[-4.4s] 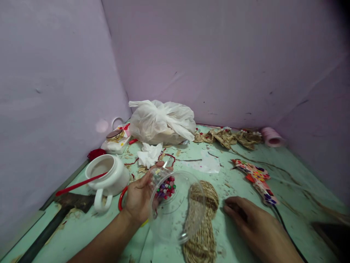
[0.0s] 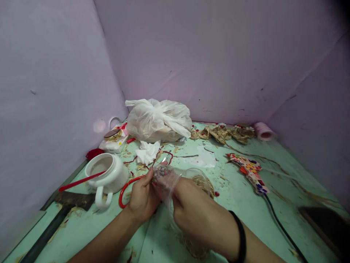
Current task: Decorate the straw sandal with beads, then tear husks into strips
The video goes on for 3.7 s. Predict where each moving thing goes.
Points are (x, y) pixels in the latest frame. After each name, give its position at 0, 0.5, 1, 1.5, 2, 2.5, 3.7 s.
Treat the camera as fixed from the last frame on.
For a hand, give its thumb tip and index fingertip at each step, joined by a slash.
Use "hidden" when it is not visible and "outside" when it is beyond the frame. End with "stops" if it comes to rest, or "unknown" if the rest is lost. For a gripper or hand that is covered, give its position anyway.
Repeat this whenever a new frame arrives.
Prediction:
clear plastic cup of beads: (176, 191) (181, 192) (179, 190) (177, 186) (182, 193) (184, 200) (184, 204)
left hand: (154, 168)/(166, 161) (157, 169)/(162, 176) (154, 168)/(163, 174) (152, 167)/(165, 174) (156, 167)/(167, 176) (158, 170)/(168, 179) (159, 172)/(165, 189)
right hand: (171, 200)/(152, 194) (158, 196)/(146, 200) (154, 194)/(145, 190) (157, 184)/(156, 181) (161, 194)/(163, 199) (169, 199)/(169, 210) (145, 190)/(157, 205)

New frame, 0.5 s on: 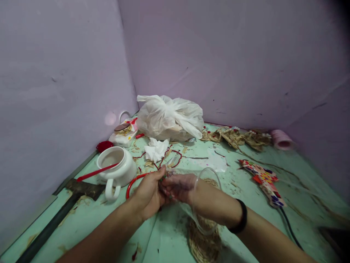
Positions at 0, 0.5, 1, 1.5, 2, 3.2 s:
clear plastic cup of beads: (191, 194) (190, 191) (188, 188) (193, 195) (196, 203) (195, 207)
left hand: (167, 168)/(173, 175) (164, 166)/(174, 174) (162, 165)/(175, 174) (166, 165)/(177, 176) (169, 169)/(178, 179) (169, 171)/(175, 189)
right hand: (170, 196)/(158, 199) (167, 194)/(158, 189) (172, 184)/(170, 180) (174, 195)/(175, 200) (178, 200)/(177, 210) (156, 188)/(167, 204)

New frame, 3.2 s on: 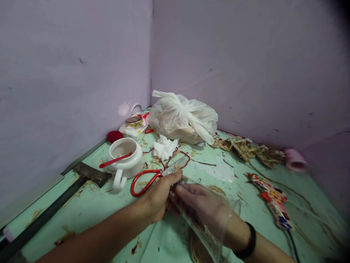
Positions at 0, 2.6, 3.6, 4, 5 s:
clear plastic cup of beads: (205, 213) (206, 215) (195, 197) (195, 196) (190, 197)
left hand: (179, 171)/(185, 191) (179, 174)/(187, 192) (176, 167)/(182, 180) (177, 168)/(183, 180) (174, 167)/(182, 173)

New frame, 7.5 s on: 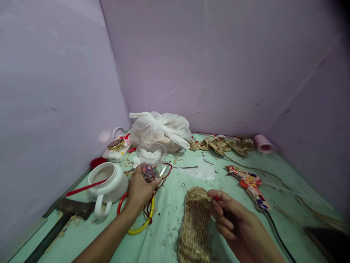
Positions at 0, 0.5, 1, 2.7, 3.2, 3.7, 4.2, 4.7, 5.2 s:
clear plastic cup of beads: (150, 162) (143, 155) (138, 156) stops
handful of red and white beads: hidden hidden hidden (237, 224) (234, 224) (255, 240) hidden hidden hidden
left hand: (159, 178)/(146, 163) (144, 171)/(128, 160) (151, 180)/(130, 162) (181, 226)/(183, 225) unknown
right hand: (215, 201)/(210, 196) (213, 203)/(209, 196) (232, 203)/(231, 198) (241, 216)/(228, 201) (243, 206)/(223, 196) (247, 212)/(246, 210) (236, 209)/(228, 204) (227, 208)/(223, 201) (232, 206)/(227, 200)

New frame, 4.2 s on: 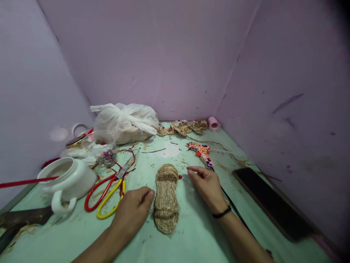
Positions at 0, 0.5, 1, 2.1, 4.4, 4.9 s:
scissors with red and yellow handles: (118, 180) (118, 180) (118, 180) (118, 180) (116, 182) (111, 194)
small red bead: (180, 177) (180, 177) (180, 177) (180, 177) (179, 169) (179, 173)
left hand: (153, 190)/(148, 205) (112, 180)/(112, 184) (133, 179)/(135, 183) (166, 170)/(169, 170) (114, 185)/(113, 179) (105, 203)/(114, 188)
right hand: (189, 171)/(186, 171) (185, 174)/(184, 170) (186, 169)/(185, 168) (192, 172)/(192, 171) (181, 172)/(179, 170) (180, 174)/(178, 174)

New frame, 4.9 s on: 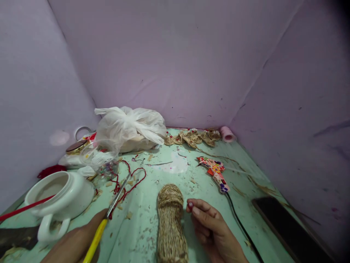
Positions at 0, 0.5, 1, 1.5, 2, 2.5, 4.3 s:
scissors with red and yellow handles: (108, 216) (150, 225) (164, 226) (155, 213) (148, 201) (152, 208) (132, 193)
left hand: (100, 230)/(112, 208) (137, 244)/(157, 210) (146, 250)/(167, 209) unknown
right hand: (192, 209)/(189, 204) (189, 217)/(185, 207) (186, 225)/(186, 213) (189, 222)/(191, 217) (194, 207)/(187, 206) (172, 205)/(163, 196) outside

